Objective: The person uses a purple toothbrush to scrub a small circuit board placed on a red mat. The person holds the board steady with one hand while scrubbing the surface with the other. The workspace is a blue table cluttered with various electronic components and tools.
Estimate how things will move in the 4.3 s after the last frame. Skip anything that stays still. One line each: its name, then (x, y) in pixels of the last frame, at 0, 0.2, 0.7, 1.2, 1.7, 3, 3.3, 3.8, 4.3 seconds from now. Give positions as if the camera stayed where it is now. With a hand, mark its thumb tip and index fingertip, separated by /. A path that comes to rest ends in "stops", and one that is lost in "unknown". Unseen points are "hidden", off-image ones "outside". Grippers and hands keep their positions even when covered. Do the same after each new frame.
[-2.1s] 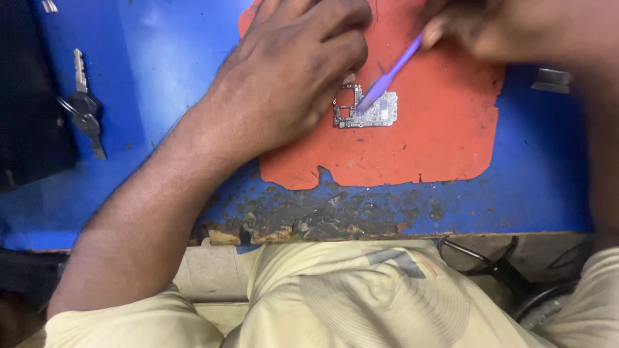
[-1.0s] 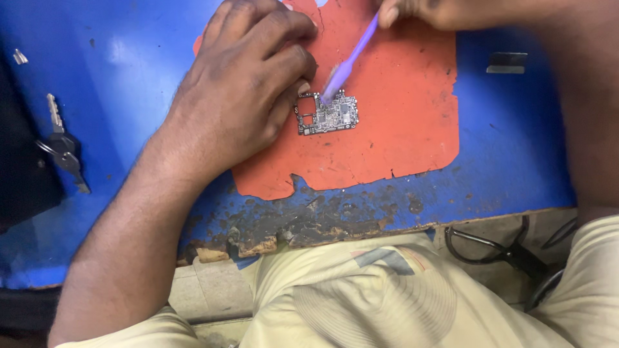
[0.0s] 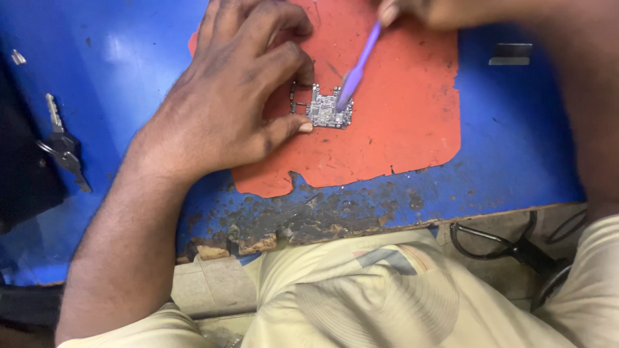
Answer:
purple toothbrush: (375, 31) (363, 42) (357, 48) (360, 30) (345, 53) (335, 65) (334, 67) (379, 20) (375, 39)
left hand: (301, 128)/(292, 84) (300, 128)/(298, 81) (302, 124)/(300, 78) (305, 122)/(302, 78) (289, 127)/(299, 85) (284, 124)/(304, 87) (280, 122)/(297, 88) (300, 137)/(296, 85) (325, 132)/(309, 70)
right hand: (383, 37)/(378, 27) (384, 38)/(380, 26) (378, 35)/(372, 23) (385, 20)/(370, 20) (385, 23)/(367, 25) (373, 46)/(362, 42) (367, 50)/(354, 44) (394, 35)/(378, 32) (394, 35)/(376, 34)

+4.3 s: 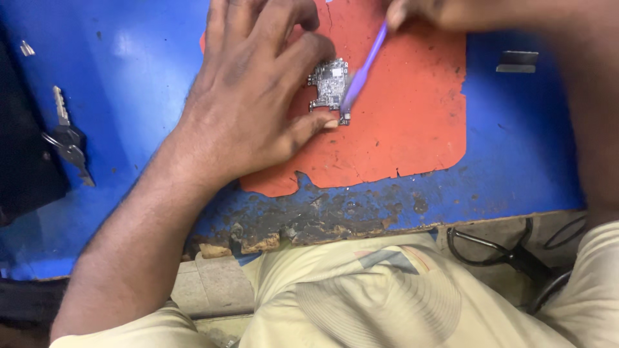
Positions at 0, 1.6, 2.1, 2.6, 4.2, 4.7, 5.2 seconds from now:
purple toothbrush: (383, 33) hidden (356, 43) (370, 20) hidden (359, 45) (362, 49)
small circuit board: (330, 92) (333, 105) stops
left hand: (335, 126)/(320, 62) (317, 144)/(336, 65) (319, 144)/(345, 38) (319, 144)/(345, 39) (320, 144)/(343, 44) (320, 151)/(340, 62) (317, 147)/(340, 66)

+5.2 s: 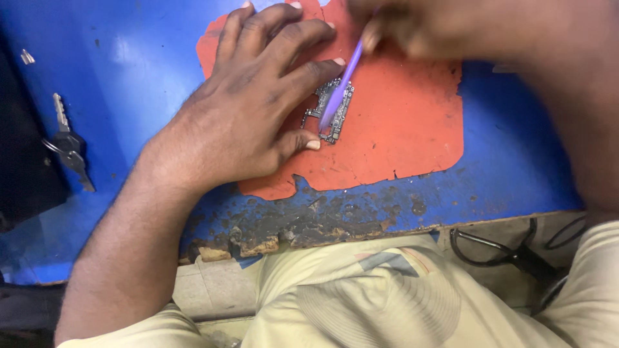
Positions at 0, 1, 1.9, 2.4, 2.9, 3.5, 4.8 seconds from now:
purple toothbrush: (357, 53) (362, 55) (366, 40) (381, 39) (395, 38) (383, 53) (377, 52)
left hand: (313, 148)/(336, 70) (311, 148)/(337, 76) (312, 151)/(333, 79) (334, 273)/(346, 234) (365, 334)/(370, 304) (363, 329)/(362, 302) (357, 326)/(347, 306)
right hand: (393, 42)/(367, 36) (402, 28)/(379, 29) (384, 30)/(360, 27) unknown

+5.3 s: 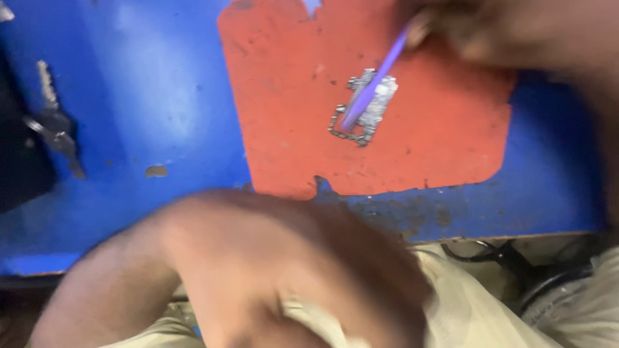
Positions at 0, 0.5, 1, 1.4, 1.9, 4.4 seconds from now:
purple toothbrush: (400, 43) outside (400, 25) (409, 26) outside (415, 8)
small circuit board: (364, 107) (356, 95) (360, 88) (359, 91) (354, 92) (354, 97)
left hand: (364, 315)/(349, 295) (346, 131)/(361, 49) (338, 133)/(375, 48) (339, 135)/(375, 52) (335, 136)/(369, 53) (327, 138)/(373, 55)
right hand: (433, 23)/(404, 26) outside outside (453, 7)/(437, 5) outside outside

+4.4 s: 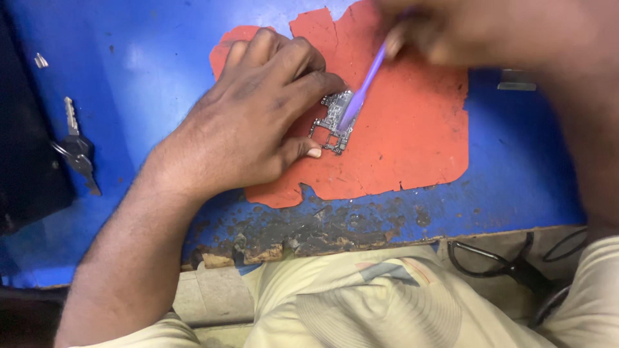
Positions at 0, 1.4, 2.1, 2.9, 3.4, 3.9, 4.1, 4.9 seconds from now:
purple toothbrush: (381, 53) (393, 41) (389, 46) (391, 47) (362, 85) (383, 57) (365, 85) (360, 92)
right hand: (418, 34)/(401, 35) (416, 24)/(394, 22) (414, 42)/(382, 40) (410, 32)/(395, 33) (403, 64)/(388, 59) (417, 57)/(398, 54) (409, 61)/(398, 57) (405, 71)/(396, 65)

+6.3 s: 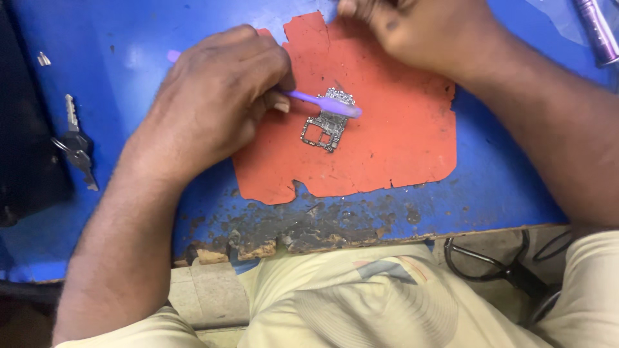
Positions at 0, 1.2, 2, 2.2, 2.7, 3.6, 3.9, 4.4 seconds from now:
purple toothbrush: (269, 88) (267, 79) (260, 59) (269, 69) (271, 70) (261, 66) (256, 67) (270, 82)
left hand: (285, 98)/(278, 84) (271, 94)/(272, 96) (273, 81)/(270, 80) (278, 88)/(281, 88) (272, 85)/(275, 85) (269, 84)/(268, 85) (264, 87)/(270, 84) (271, 95)/(278, 92)

